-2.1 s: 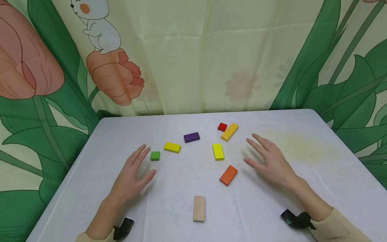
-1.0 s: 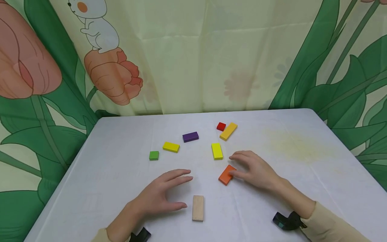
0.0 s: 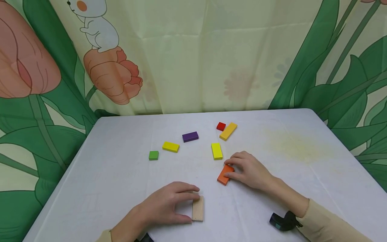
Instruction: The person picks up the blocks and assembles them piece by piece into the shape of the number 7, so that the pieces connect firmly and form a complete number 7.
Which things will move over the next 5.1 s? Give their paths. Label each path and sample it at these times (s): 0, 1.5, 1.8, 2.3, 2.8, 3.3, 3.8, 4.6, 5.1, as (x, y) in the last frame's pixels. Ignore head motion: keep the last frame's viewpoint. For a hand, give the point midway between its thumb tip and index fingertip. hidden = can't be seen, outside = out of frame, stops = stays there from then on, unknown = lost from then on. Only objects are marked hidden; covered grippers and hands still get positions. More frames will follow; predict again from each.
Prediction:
natural wood block: (198, 208) (202, 203) (204, 198) (205, 194) (205, 192) (205, 192) (206, 193) (206, 198) (206, 199)
orange block: (226, 174) (209, 171) (207, 169) (207, 169) (207, 172) (206, 172) (207, 172) (208, 176) (207, 176)
left hand: (198, 212) (203, 209) (206, 203) (208, 198) (207, 197) (207, 197) (208, 198) (208, 203) (208, 203)
right hand: (227, 171) (209, 168) (207, 166) (206, 166) (207, 169) (207, 169) (206, 169) (207, 174) (211, 160)

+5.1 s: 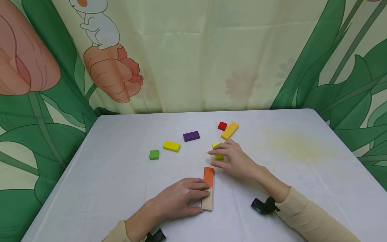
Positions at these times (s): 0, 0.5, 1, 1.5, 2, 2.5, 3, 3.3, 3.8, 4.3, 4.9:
yellow block: (218, 151) (218, 151) (218, 151) (218, 151) (214, 152) (211, 156) (209, 158) stops
right hand: (212, 160) (220, 149) (220, 147) (219, 148) (215, 150) (212, 153) (210, 156) stops

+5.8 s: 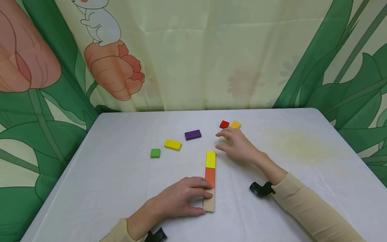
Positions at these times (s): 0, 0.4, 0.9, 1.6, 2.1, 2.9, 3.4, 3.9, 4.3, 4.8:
long amber block: (233, 128) (233, 128) (232, 130) (231, 136) (227, 141) (217, 138) (212, 138) stops
right hand: (219, 142) (230, 129) (234, 125) (234, 131) (229, 136) (218, 134) (213, 133) (211, 136) stops

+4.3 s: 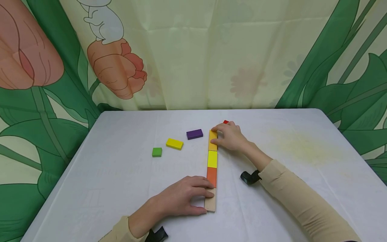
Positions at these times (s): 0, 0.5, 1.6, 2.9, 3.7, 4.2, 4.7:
small red block: (226, 122) (226, 122) (226, 122) (226, 124) (219, 125) (215, 127) (215, 127)
right hand: (213, 137) (214, 137) (214, 140) (227, 124) (221, 125) (217, 126) (218, 124)

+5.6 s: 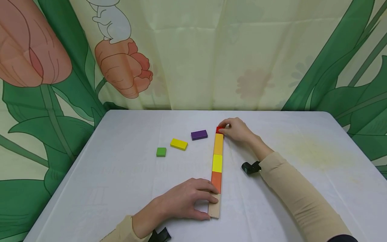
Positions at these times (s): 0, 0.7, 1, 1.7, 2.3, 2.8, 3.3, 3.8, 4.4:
left hand: (216, 213) (216, 212) (216, 212) (216, 208) (217, 206) (218, 207) (212, 169) (205, 140) (205, 135)

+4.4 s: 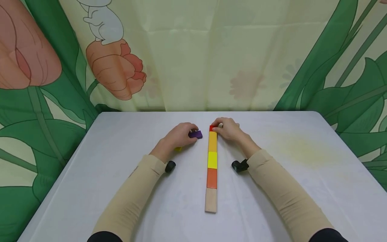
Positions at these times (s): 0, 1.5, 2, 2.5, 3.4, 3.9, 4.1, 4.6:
purple block: (195, 134) (202, 129) stops
left hand: (200, 136) (207, 129) (207, 129) (208, 129) (203, 127) (184, 141) (182, 145) (180, 147)

